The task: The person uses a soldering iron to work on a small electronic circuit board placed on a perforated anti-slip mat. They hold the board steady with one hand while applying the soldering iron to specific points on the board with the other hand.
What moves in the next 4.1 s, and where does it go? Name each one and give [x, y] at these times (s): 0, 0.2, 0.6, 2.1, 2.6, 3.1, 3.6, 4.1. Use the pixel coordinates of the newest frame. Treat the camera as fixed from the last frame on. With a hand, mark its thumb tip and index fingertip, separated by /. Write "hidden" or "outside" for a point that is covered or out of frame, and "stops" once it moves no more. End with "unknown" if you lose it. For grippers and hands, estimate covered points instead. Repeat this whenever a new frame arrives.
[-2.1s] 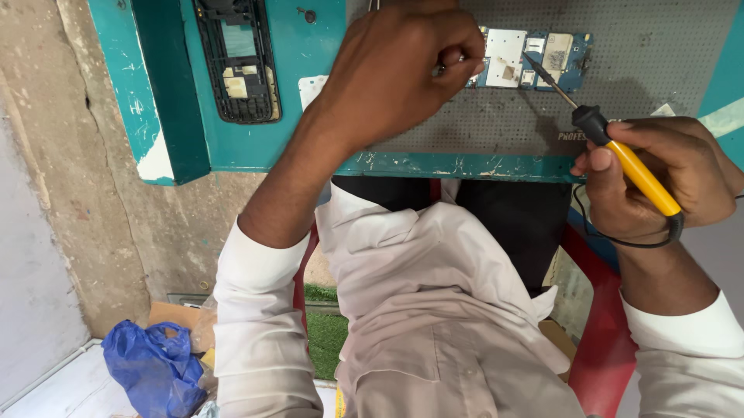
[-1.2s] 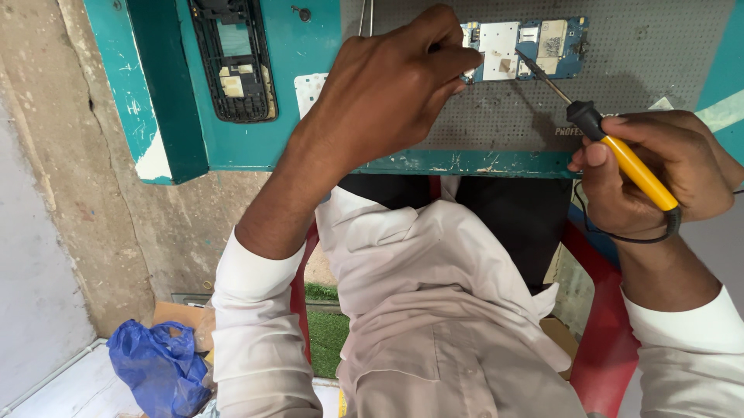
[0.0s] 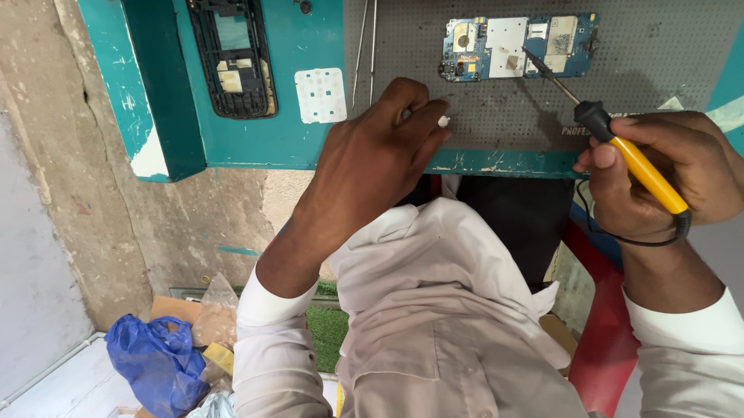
yellow-handled soldering iron: [616, 140] [614, 140] [613, 146] [594, 173] [583, 162] [580, 161] [574, 159] [567, 157]
left hand: [446, 138]/[440, 110] [447, 128]/[443, 115] [451, 119]/[451, 98] [458, 105]/[462, 78] [456, 105]/[461, 75] stops
right hand: [596, 139]/[627, 128] [598, 138]/[627, 125] [598, 147]/[616, 138] [582, 174]/[613, 161] [572, 158]/[595, 149] [568, 161]/[592, 147] [561, 160]/[588, 144] [550, 153]/[577, 141]

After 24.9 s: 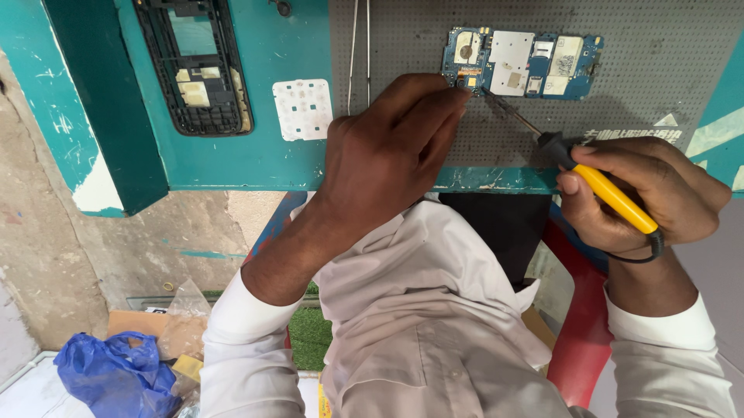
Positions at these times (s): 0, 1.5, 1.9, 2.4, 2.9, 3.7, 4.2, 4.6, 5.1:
yellow-handled soldering iron: [575, 166] [578, 167] [580, 167] [578, 167] [578, 167] [581, 170] [581, 183] stops
left hand: [458, 114]/[462, 91] [461, 113]/[459, 85] [455, 119]/[450, 108] [463, 117]/[447, 103] [462, 115]/[445, 105] [468, 117]/[449, 100] stops
right hand: [561, 163]/[588, 147] [565, 163]/[591, 149] [565, 164]/[594, 148] [563, 165]/[593, 149] [563, 169]/[591, 150] [570, 170]/[594, 154] [569, 178]/[593, 167] [570, 179]/[597, 167] [574, 178]/[599, 163]

